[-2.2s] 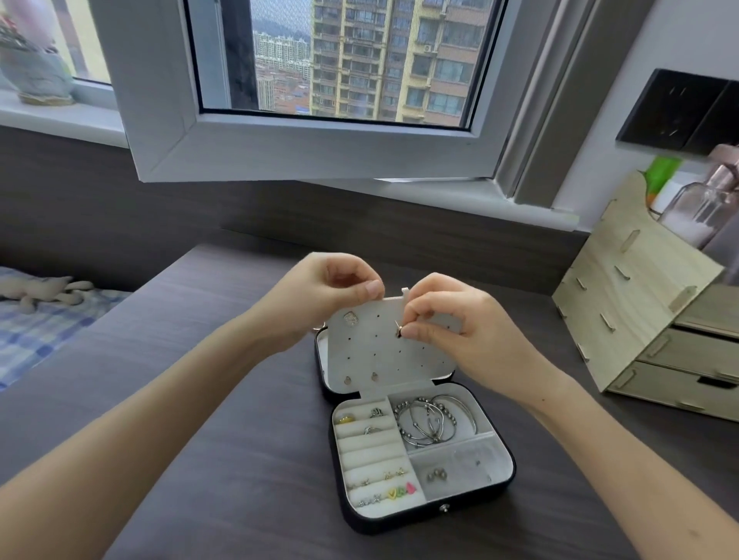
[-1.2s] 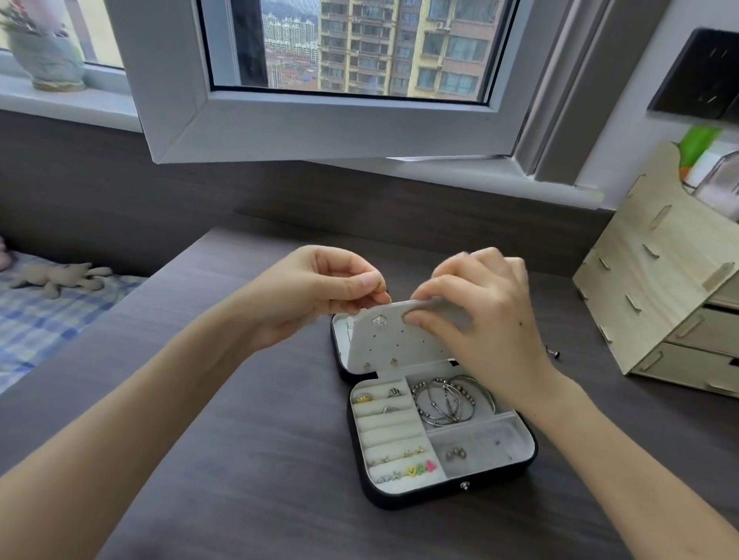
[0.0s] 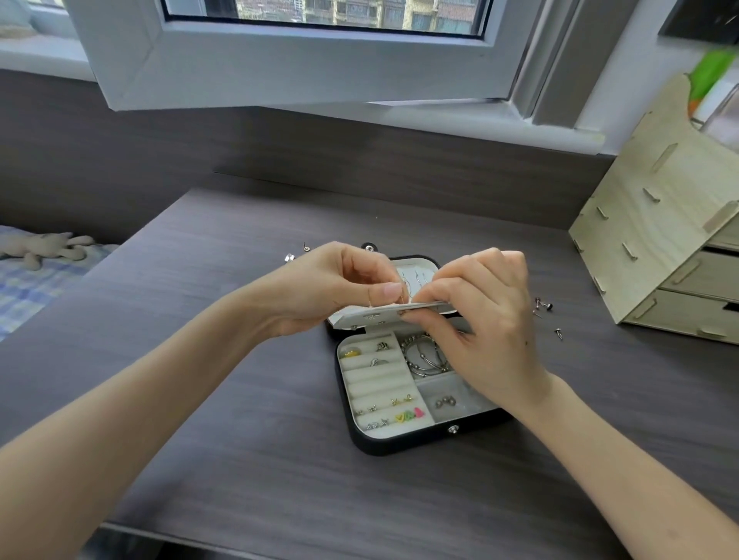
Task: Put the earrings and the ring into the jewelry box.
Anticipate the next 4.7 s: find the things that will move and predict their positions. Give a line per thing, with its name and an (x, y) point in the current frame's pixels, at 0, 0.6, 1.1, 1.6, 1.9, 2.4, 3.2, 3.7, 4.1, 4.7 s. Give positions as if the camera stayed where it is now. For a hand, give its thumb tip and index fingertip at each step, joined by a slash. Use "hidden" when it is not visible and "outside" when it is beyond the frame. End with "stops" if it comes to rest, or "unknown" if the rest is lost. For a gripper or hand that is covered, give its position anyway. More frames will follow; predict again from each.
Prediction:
white perforated earring panel: (395, 314) (394, 309) (396, 300) (393, 293) (393, 291) (389, 283) (391, 323) (393, 330) (391, 329) (392, 315)
black clover earring: hidden hidden (403, 281) (397, 276) (382, 282) (359, 291) hidden hidden hidden hidden
left hand: (404, 298)/(404, 309) (409, 294)/(409, 298) (402, 273)/(404, 287) (403, 259)/(405, 270) (394, 254)/(399, 263) (344, 236)/(342, 248) (358, 299)/(357, 311) (367, 316)/(365, 324) (370, 314)/(368, 321) (371, 296)/(369, 310)
right hand: (405, 289)/(419, 292) (403, 279)/(418, 283) (407, 261)/(416, 252) (410, 260)/(411, 268) (403, 253)/(411, 263) (361, 273)/(374, 278) (364, 312)/(387, 304) (369, 321)/(395, 311) (370, 317)/(398, 308) (363, 300)/(389, 292)

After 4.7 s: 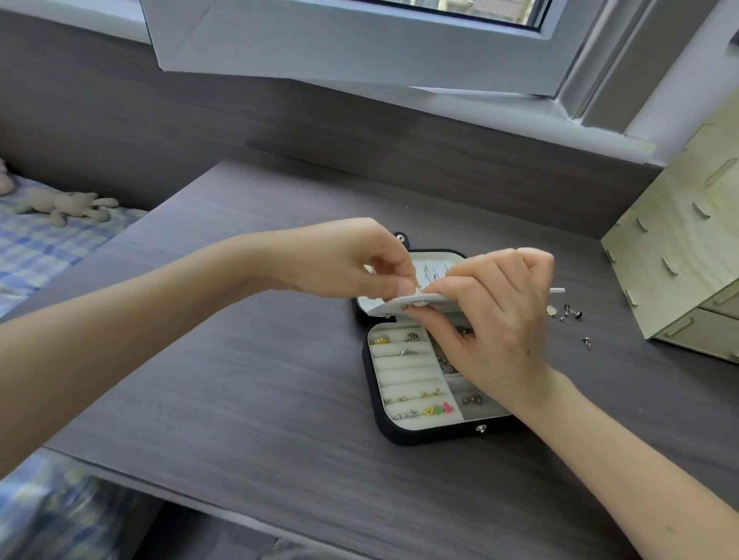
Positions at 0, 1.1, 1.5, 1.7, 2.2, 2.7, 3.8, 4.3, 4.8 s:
white perforated earring panel: (434, 305) (432, 265) (428, 265) (431, 266) (431, 266) (431, 266) (440, 287) (442, 313) (445, 313)
black clover earring: hidden hidden hidden (531, 236) (396, 243) (407, 260) (432, 287) hidden hidden
left hand: (411, 283)/(408, 298) (378, 252)/(391, 250) (378, 238)/(376, 217) (393, 231)/(390, 227) (393, 236)/(392, 237) (395, 233)/(396, 243) (402, 272)/(408, 280) (434, 303)/(444, 309) (438, 305)/(445, 307)
right hand: (405, 287)/(433, 281) (532, 273)/(543, 289) (542, 271)/(545, 277) (537, 230)/(537, 237) (397, 248)/(385, 236) (409, 257)/(410, 256) (431, 268)/(459, 259) (437, 303)/(474, 293) (436, 300)/(475, 291)

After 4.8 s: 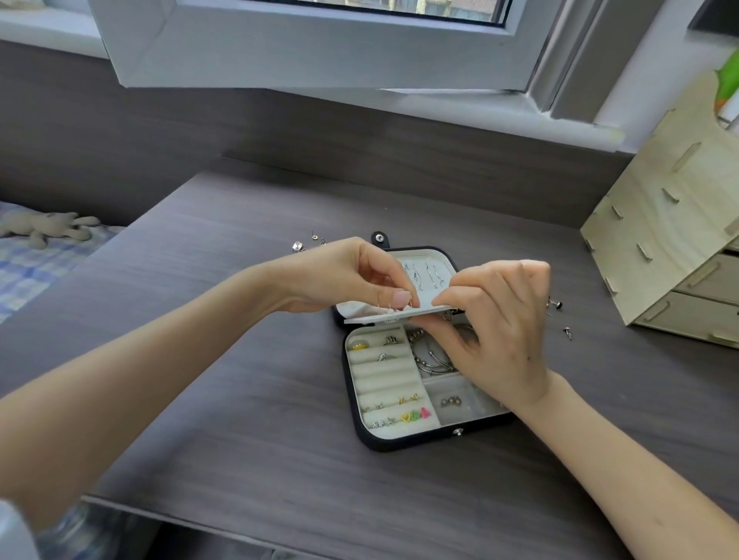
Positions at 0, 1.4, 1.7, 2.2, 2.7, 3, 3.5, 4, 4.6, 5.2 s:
white perforated earring panel: (413, 314) (416, 261) (410, 265) (413, 263) (419, 260) stops
small dark red stud earring: (499, 262) (499, 262) (499, 262) (499, 262) (499, 262) (498, 269) (525, 182) (560, 182) (564, 178) (566, 175)
left hand: (410, 306)/(417, 308) (374, 237)/(385, 235) (387, 224)/(390, 220) (427, 196)/(423, 206) (450, 195)/(445, 210) (443, 203)/(450, 210) (461, 221)/(466, 217) (471, 221)/(469, 225) (476, 220)/(472, 230) (471, 214)/(464, 227)
right hand: (408, 302)/(445, 290) (509, 205)/(493, 206) (503, 279)/(511, 284) (516, 307)/(522, 300) (489, 297)/(506, 286) (484, 296)/(492, 289) (473, 219)/(467, 237) (484, 198)/(473, 249) (480, 207)/(473, 243) (469, 216)/(466, 235)

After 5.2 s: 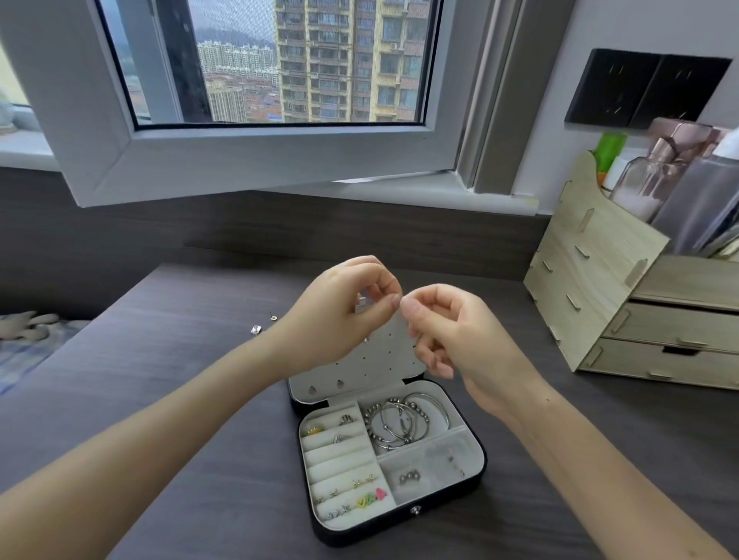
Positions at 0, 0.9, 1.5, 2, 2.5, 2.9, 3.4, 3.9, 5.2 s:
white perforated earring panel: (360, 349) (360, 349) (360, 349) (360, 349) (362, 353) (382, 381) stops
small dark red stud earring: (410, 307) (411, 308) hidden hidden (419, 319) (446, 366) (451, 372) hidden hidden
left hand: (400, 296)/(396, 307) (406, 297)/(399, 309) (404, 295)/(401, 306) (396, 277)/(391, 291) (402, 292)/(396, 302) (420, 350)/(425, 354) (446, 363)/(447, 369) stops
right hand: (399, 297)/(400, 313) (411, 281)/(408, 331) (403, 302)/(414, 313) (420, 316)/(431, 326) (412, 325)/(434, 307) (436, 377)/(458, 361) (437, 380)/(457, 369) stops

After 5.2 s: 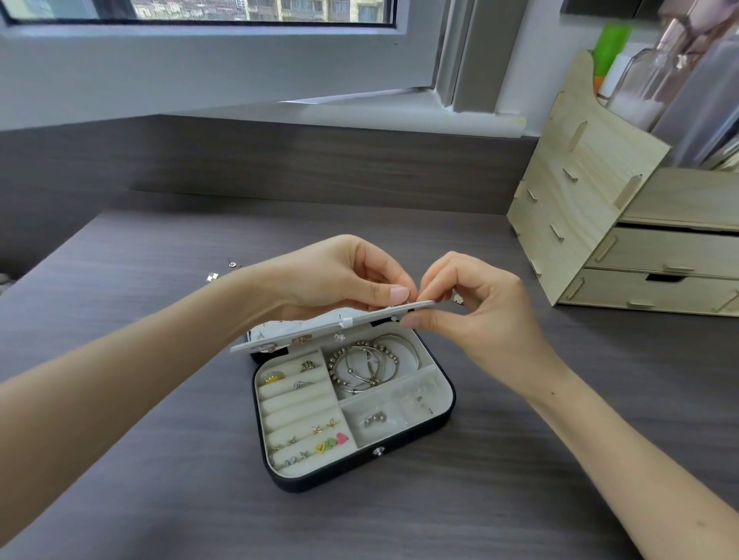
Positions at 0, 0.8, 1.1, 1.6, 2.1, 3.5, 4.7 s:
white perforated earring panel: (334, 328) (336, 330) (337, 328) (337, 328) (337, 327) (318, 291) (316, 293)
small dark red stud earring: hidden hidden hidden hidden hidden (487, 298) (419, 229)
left hand: (408, 300)/(416, 307) (417, 301)/(417, 283) (415, 300)/(411, 282) (408, 296)/(421, 297) (424, 289)/(408, 287) (375, 221)/(365, 230) (364, 206)/(370, 209)
right hand: (397, 319)/(419, 306) (398, 322)/(421, 308) (396, 319)/(419, 306) (396, 319)/(420, 306) (397, 317)/(420, 306) (416, 230)/(420, 224) (419, 227)/(421, 237)

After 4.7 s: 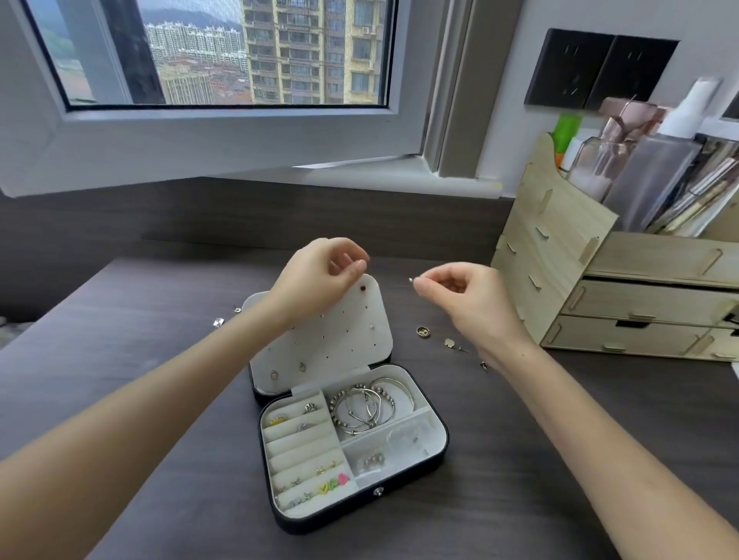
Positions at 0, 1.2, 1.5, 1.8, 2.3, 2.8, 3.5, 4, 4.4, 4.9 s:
small dark red stud earring: (412, 281) (369, 275) (369, 275) (369, 274) (369, 274) (383, 279) (377, 276) (373, 274) (373, 295) (373, 318)
left hand: (364, 259)/(368, 261) (362, 264)/(360, 275) (362, 263)/(362, 273) (361, 263)/(361, 274) (362, 261)/(360, 271) (379, 259)/(375, 287) (378, 261)/(369, 287) (377, 255)/(367, 284) (360, 240)/(356, 272) (363, 244)/(358, 277)
right hand: (412, 279)/(414, 287) (369, 267)/(362, 291) (367, 269)/(367, 289) (369, 269)/(364, 286) (374, 263)/(365, 290) (385, 275)/(388, 280) (379, 267)/(378, 287) (377, 257)/(371, 287) (382, 314)/(390, 323) (374, 316)/(384, 328)

